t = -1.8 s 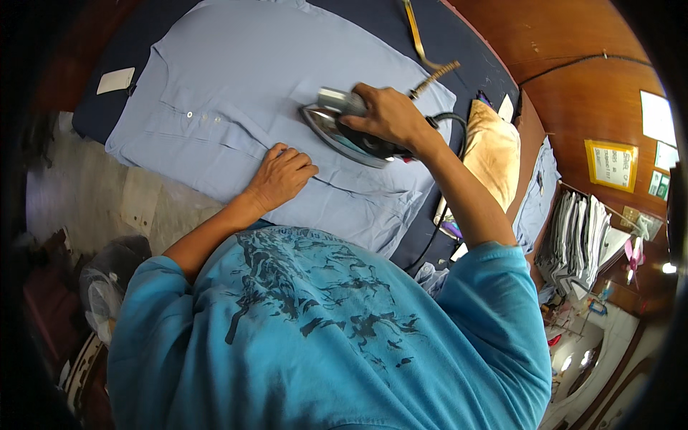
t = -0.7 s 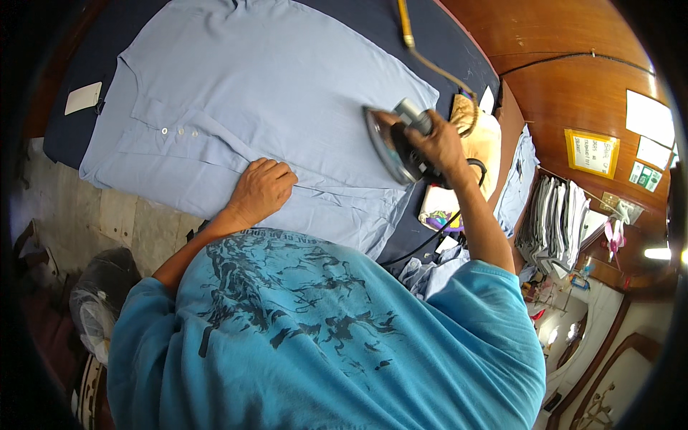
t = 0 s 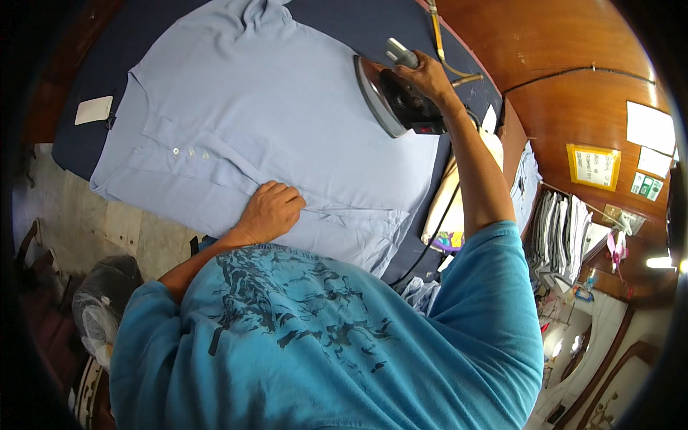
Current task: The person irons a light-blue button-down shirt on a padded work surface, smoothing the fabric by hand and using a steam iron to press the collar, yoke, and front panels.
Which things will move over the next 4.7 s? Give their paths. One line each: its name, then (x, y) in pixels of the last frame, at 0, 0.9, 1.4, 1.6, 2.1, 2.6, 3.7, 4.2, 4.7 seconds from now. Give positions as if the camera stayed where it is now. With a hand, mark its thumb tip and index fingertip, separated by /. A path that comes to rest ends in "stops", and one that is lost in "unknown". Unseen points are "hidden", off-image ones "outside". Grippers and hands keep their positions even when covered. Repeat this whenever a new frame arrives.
steam iron: (393, 97) (328, 57) (177, 72) (139, 82) (129, 96) (161, 67) (421, 165) (471, 181) (490, 180)
light-blue button shirt: (269, 134) (269, 134) (269, 134) (269, 134) (261, 140) (263, 138) (276, 146) (276, 146) (282, 151)
left hand: (297, 210)/(298, 206) (306, 215)/(309, 208) (163, 129)/(159, 118) (102, 166)/(92, 164) (106, 175)/(109, 181) (108, 176)/(110, 180) (290, 193)/(302, 182) (362, 279)/(384, 275) (236, 19)/(230, 2)
right hand: (394, 73)/(404, 63) (328, 24)/(346, 18) (175, 54)/(198, 27) (142, 64)/(155, 39) (143, 78)/(146, 54) (176, 47)/(190, 25) (431, 142)/(444, 124) (485, 159)/(495, 155) (435, 122)/(438, 111)

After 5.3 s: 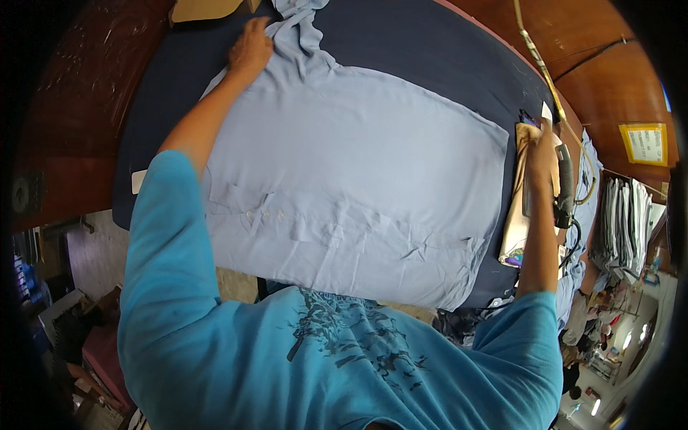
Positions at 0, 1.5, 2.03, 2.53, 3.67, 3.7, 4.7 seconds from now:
steam iron: (559, 188) (362, 94) (345, 88) (355, 93) (364, 86) (366, 84) (539, 178)
left hand: (263, 39)/(265, 26) (308, 58)/(306, 47) (294, 57)/(303, 40) (312, 50)/(303, 45) (309, 37)/(308, 33) (309, 36)/(309, 31) (274, 39)/(265, 27)
right hand: (528, 128)/(538, 117) (353, 64)/(382, 64) (337, 54)/(364, 53) (348, 61)/(375, 63) (358, 52)/(384, 52) (360, 52)/(385, 52) (540, 150)/(556, 133)

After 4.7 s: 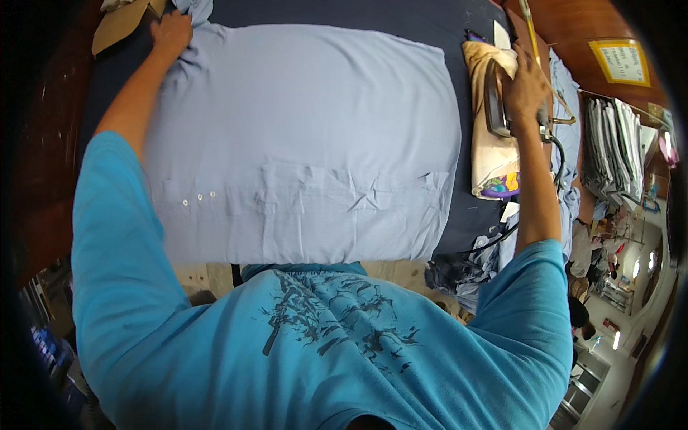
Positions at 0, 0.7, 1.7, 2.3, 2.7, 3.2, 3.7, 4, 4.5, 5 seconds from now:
steam iron: (505, 99) (521, 110) stops
light-blue button shirt: (306, 145) (299, 144) (297, 134) (291, 129) (291, 129) (285, 123) (289, 123) (294, 127) (307, 124) (302, 113)
left hand: (194, 28)/(184, 20) outside (142, 217)/(128, 221) (133, 153)/(119, 150) (101, 137)/(92, 130) (127, 95)/(123, 93) (135, 174)/(126, 177) (150, 88)/(144, 66) outside (203, 111)/(200, 90)
right hand: (502, 71)/(517, 50) (444, 15)/outside (439, 212)/(445, 194) (442, 119)/(445, 109) (430, 111)/(436, 92) (427, 108)/(433, 90) (433, 40)/(450, 39) (431, 23)/(440, 26) (440, 8)/(448, 9) (448, 91)/(457, 97)

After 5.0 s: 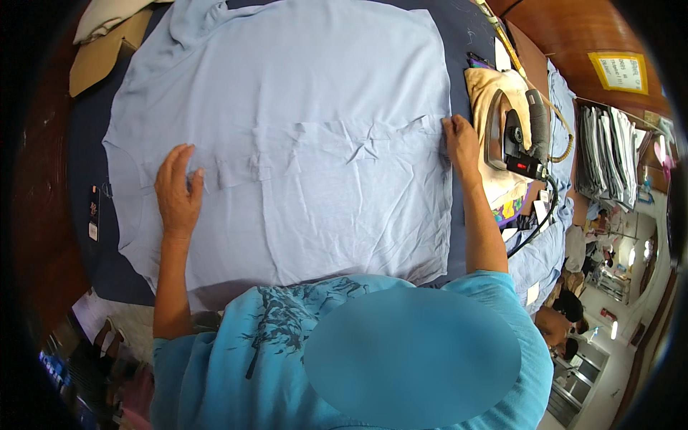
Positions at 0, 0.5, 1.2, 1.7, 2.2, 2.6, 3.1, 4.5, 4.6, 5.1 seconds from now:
steam iron: (516, 134) (516, 134) (516, 134) (516, 134) (516, 134) (516, 134) (507, 121) (170, 253) (165, 258) (158, 258)
light-blue button shirt: (296, 145) (293, 171) (293, 171) (298, 189) (308, 196) (310, 186) (296, 185) (256, 212) (251, 223) (246, 222)
left hand: (196, 166)/(190, 144) (181, 172)/(168, 147) (171, 165)/(155, 140) (345, 290)/(347, 281) (364, 289)/(363, 288) (368, 289)/(370, 287) (258, 172)/(253, 156) (147, 271)/(155, 276) (148, 272)/(156, 277) (158, 272)/(161, 278)
right hand: (445, 119)/(453, 124) (423, 138)/(438, 113) (421, 237)/(440, 214) (442, 256)/(445, 257) (444, 258)/(444, 252) (448, 256)/(449, 249) (518, 98)/(528, 94) (146, 263)/(127, 243) (146, 269)/(127, 249) (124, 277)/(124, 245)

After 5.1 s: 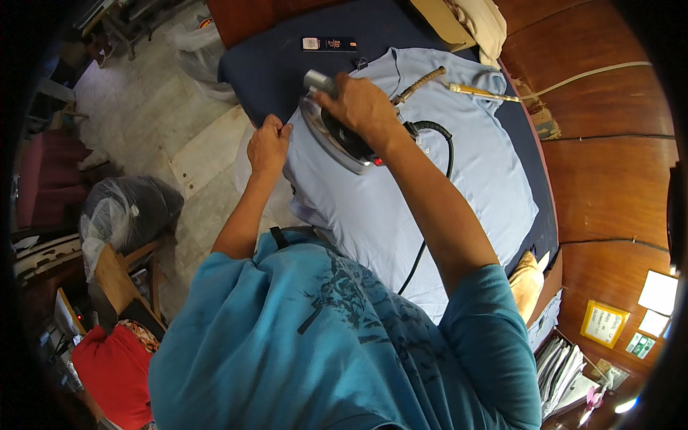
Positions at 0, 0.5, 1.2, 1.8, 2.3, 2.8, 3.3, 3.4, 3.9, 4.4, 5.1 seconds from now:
steam iron: (340, 127) (341, 125) (324, 142) (342, 135) (336, 130) (315, 138) (366, 226) (389, 252) (432, 243) (371, 138) (343, 114)
light-blue button shirt: (392, 193) (397, 177) (385, 200) (393, 203) (387, 195) (386, 194) (412, 189) (407, 195) (397, 184) (386, 191) (387, 173)
left hand: (290, 126)/(280, 131) (291, 136)/(281, 136) (280, 137)/(277, 137) (290, 118)/(282, 119) (285, 125)/(273, 126) (268, 136)/(261, 136) (263, 131)/(256, 129) (261, 128)/(255, 125) (313, 81)/(305, 81) (317, 85)/(308, 84) (287, 130)/(279, 129)
right hand: (320, 92)/(345, 88) (310, 88)/(341, 85) (303, 112)/(330, 103) (329, 98)/(353, 98) (320, 91)/(343, 86) (283, 113)/(302, 97) (363, 216)/(379, 201) (391, 245)/(404, 231) (442, 221)/(455, 219) (363, 100)/(384, 100) (328, 72)/(352, 67)

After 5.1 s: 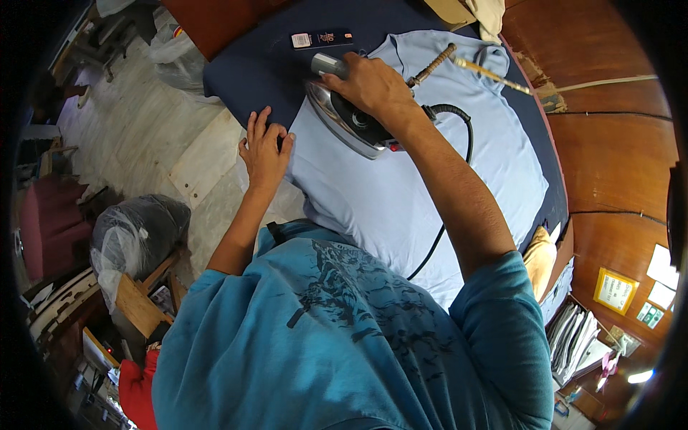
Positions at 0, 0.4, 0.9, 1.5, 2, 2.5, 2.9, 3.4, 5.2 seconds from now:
steam iron: (349, 116) (379, 109) (374, 107) (359, 114) (360, 152) (406, 148) (400, 150) (454, 189) (514, 210)
left hand: (292, 139)/(283, 138) (309, 98)/(299, 96) (310, 89)/(307, 87) (277, 94)/(279, 82) (320, 89)/(321, 68) (342, 99)/(345, 71) (332, 96)/(334, 70) (352, 104)/(358, 81) (379, 94)/(394, 72)
right hand: (329, 76)/(353, 65) (367, 67)/(390, 71) (359, 66)/(381, 64) (348, 80)/(369, 72) (351, 133)/(374, 116) (400, 112)/(424, 115) (393, 116)/(413, 111) (457, 163)/(470, 153) (523, 197)/(527, 188)

